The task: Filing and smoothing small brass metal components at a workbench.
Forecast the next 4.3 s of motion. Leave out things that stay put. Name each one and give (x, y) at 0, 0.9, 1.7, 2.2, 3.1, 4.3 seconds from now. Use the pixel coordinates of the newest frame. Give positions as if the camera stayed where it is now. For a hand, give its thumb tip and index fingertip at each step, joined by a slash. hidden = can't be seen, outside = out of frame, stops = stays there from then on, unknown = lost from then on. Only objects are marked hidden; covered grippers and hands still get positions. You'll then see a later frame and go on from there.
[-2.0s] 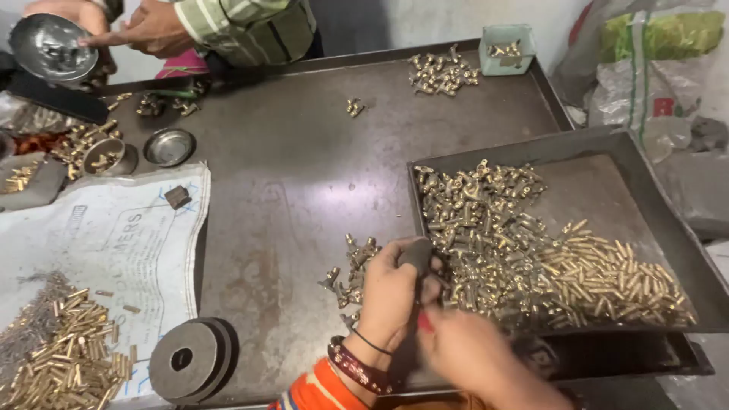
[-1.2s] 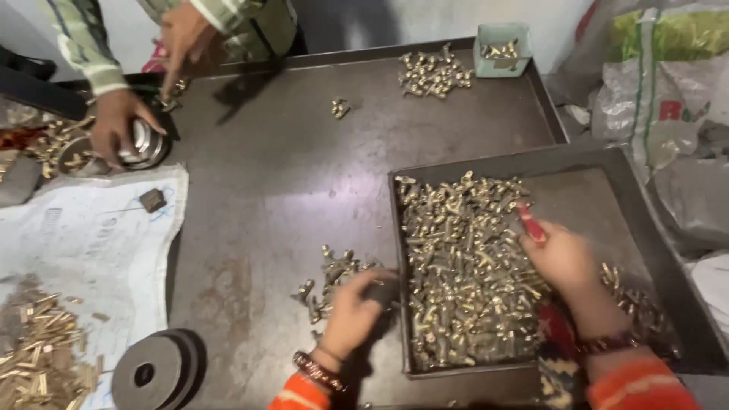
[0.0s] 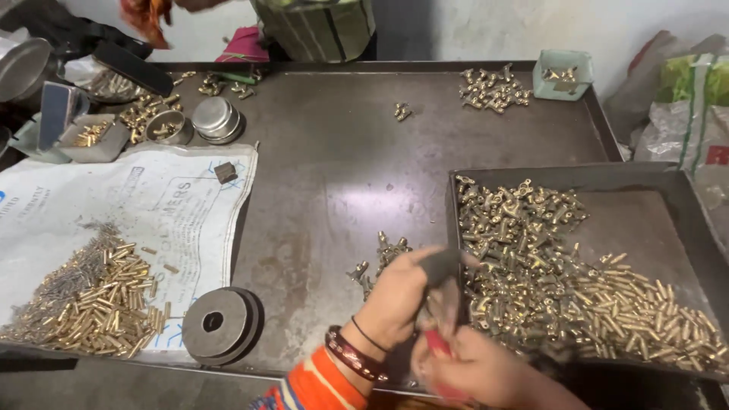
red-handled hand tool: (439, 345) (559, 240) (490, 295) (472, 315) (494, 312) (473, 330)
small brass fitting: hidden hidden (454, 270) (451, 303) (496, 281) (456, 309)
left hand: (435, 253)/(457, 259) (449, 292)/(461, 277) (437, 268)/(450, 261) (438, 295)/(451, 285) (480, 277)/(491, 263) (440, 284)/(457, 283)
right hand: (428, 355)/(432, 358) (546, 253)/(560, 248) (477, 308)/(483, 300) (458, 326)/(469, 313) (482, 318)/(486, 309) (463, 342)/(463, 316)

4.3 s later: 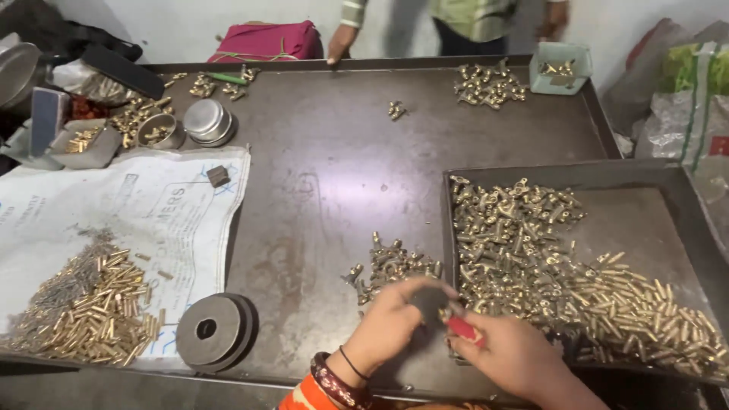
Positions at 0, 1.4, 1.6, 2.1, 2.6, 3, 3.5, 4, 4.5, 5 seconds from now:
red-handled hand tool: (464, 330) (483, 277) (457, 264) (559, 246) (515, 278) (498, 323) (456, 334) (458, 351) (484, 336) (552, 243)
small brass fitting: hidden hidden hidden hidden (474, 287) (483, 303) (461, 305) (448, 343) (486, 319) hidden
left hand: (428, 288)/(445, 286) (419, 296)/(428, 280) (388, 274)/(396, 244) (470, 312)/(486, 297) (451, 280)/(472, 278) (471, 298)/(481, 287) (477, 277)/(502, 263) (441, 305)/(459, 298) (479, 311)/(490, 295) (412, 291)/(424, 273)
right hand: (453, 344)/(454, 317) (471, 281)/(474, 272) (439, 273)/(437, 251) (554, 264)/(568, 253) (495, 291)/(495, 275) (495, 333)/(498, 320) (455, 341)/(459, 335) (448, 365)/(453, 361) (478, 347)/(490, 351) (552, 253)/(552, 242)

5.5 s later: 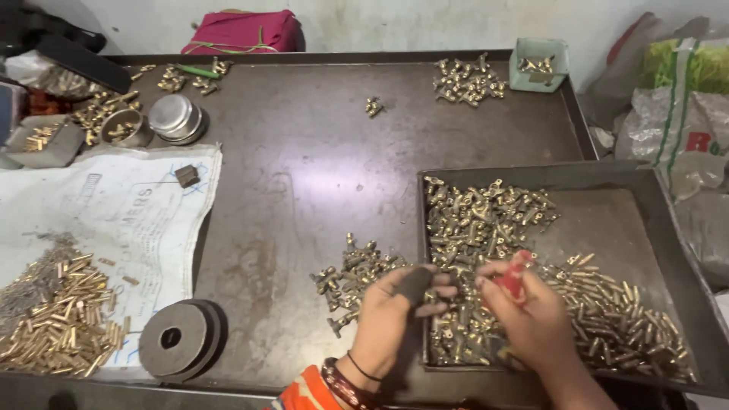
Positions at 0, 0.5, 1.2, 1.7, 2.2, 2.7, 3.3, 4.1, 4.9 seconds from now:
red-handled hand tool: (514, 279) (434, 340) (444, 371) (462, 261) (437, 278) (450, 323) (432, 337) (453, 332) (571, 241)
small brass fitting: (481, 280) (405, 333) (451, 334) hidden hidden hidden hidden hidden hidden
small brass fitting: hidden hidden hidden hidden (408, 276) (406, 298) (420, 322) (449, 313) hidden
left hand: (419, 282)/(436, 268) (407, 298)/(431, 303) (459, 277)/(488, 287) (399, 309)/(422, 289) (401, 305)/(407, 277) (393, 316)/(409, 300) (432, 272)/(454, 279) (441, 298)/(454, 283) (415, 286)/(431, 266)
right hand: (483, 297)/(474, 289) (432, 358)/(438, 345) (432, 371)/(423, 365) (456, 281)/(460, 277) (429, 285)/(440, 277) (451, 340)/(456, 320) (440, 349)/(450, 330) (441, 340)/(446, 342) (552, 255)/(564, 251)

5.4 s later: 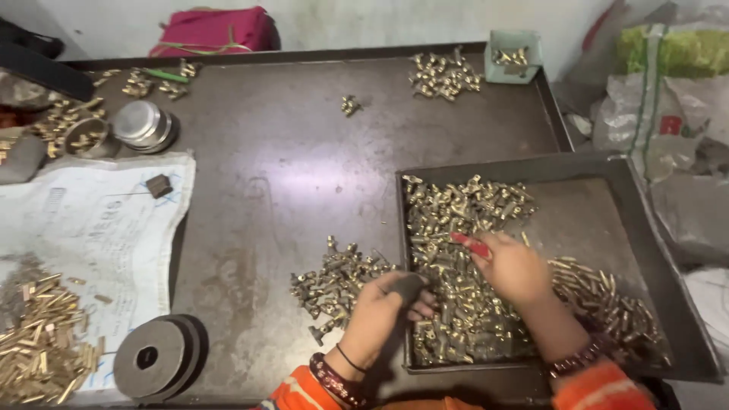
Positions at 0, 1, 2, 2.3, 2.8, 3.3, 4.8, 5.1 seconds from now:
red-handled hand tool: (474, 246) (464, 239) (434, 345) (393, 345) (432, 397) (548, 238) (422, 337) (443, 361)
small brass fitting: hidden hidden (410, 335) (372, 328) (426, 370) hidden hidden hidden
small brass fitting: hidden hidden hidden hidden hidden hidden (407, 325) (436, 334)
left hand: (409, 286)/(424, 283) (401, 308)/(416, 312) (400, 315)/(415, 307) (376, 274)/(401, 291) (438, 343)/(463, 355) (412, 315)/(429, 298) (391, 281)/(403, 265) (438, 289)/(459, 276)
right hand: (475, 260)/(479, 244) (470, 257)/(470, 242) (424, 361)/(428, 346) (380, 368)/(385, 361) (414, 397)/(418, 393) (536, 258)/(543, 254) (420, 343)/(430, 337) (426, 387)/(425, 391)

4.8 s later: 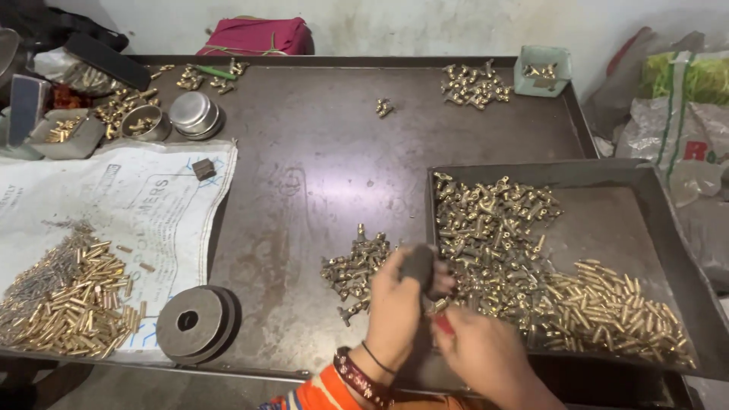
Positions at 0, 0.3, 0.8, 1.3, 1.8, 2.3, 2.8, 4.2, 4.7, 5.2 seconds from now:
red-handled hand tool: (442, 325) (464, 347) (472, 243) (479, 246) (449, 316) (448, 324) (445, 346) (515, 281) (481, 322) (439, 375)
small brass fitting: (434, 305) (464, 312) hidden hidden hidden hidden hidden hidden hidden hidden
small brass fitting: hidden hidden hidden hidden (415, 278) (429, 302) (455, 307) hidden hidden hidden
small brass fitting: hidden hidden hidden hidden hidden hidden hidden (482, 285) (454, 290) (448, 336)
left hand: (420, 262)/(432, 249) (467, 270)/(488, 260) (404, 294)/(416, 277) (390, 298)/(402, 272) (404, 276)/(414, 253) (418, 259)/(441, 272) (473, 269)/(495, 280) (429, 293)/(443, 279) (444, 271)/(463, 268) (467, 293)/(498, 302)
right hand: (440, 330)/(450, 325) (446, 369)/(445, 374) (474, 255)/(476, 248) (472, 258)/(484, 252) (439, 336)/(441, 330) (452, 326)/(463, 318) (434, 350)/(442, 331) (493, 296)/(504, 288) (480, 340)/(485, 335) (428, 359)/(425, 354)

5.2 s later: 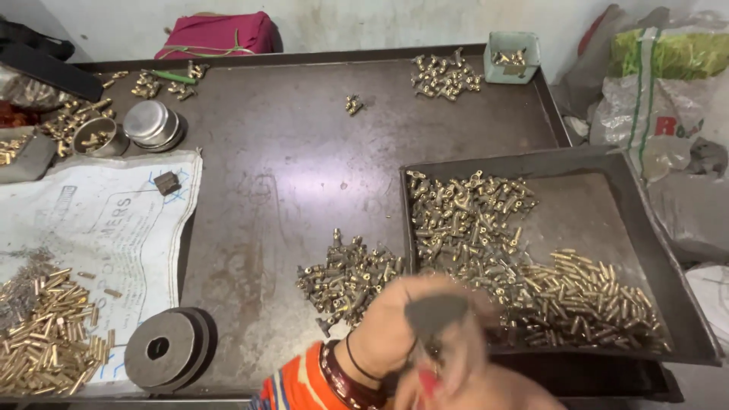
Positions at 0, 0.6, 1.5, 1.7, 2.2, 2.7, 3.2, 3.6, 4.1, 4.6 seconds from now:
red-handled hand tool: (428, 382) (451, 343) (492, 296) (460, 336) (409, 396) (423, 347) (484, 311) (458, 290) (452, 317) (432, 330)
small brass fitting: (432, 348) (431, 303) hidden hidden hidden hidden hidden hidden hidden hidden
small brass fitting: hidden hidden (431, 276) (436, 299) (392, 360) (404, 328) hidden hidden hidden hidden
left hand: (449, 302)/(480, 309) (430, 314)/(439, 288) (440, 300)/(449, 279) (421, 285)/(435, 275) (397, 305)/(426, 317) (411, 288)/(440, 301) (405, 280)/(426, 272) (386, 291)/(399, 272) (397, 296)/(413, 279) (400, 328)/(412, 307)
right hand: (416, 366)/(413, 361) (441, 353)/(442, 357) (476, 303)/(473, 303) (451, 355)/(451, 360) (389, 389)/(383, 380) (410, 396)/(408, 405) (464, 353)/(454, 355) (456, 302)/(458, 291) (454, 327)/(453, 307) (427, 343)/(429, 328)

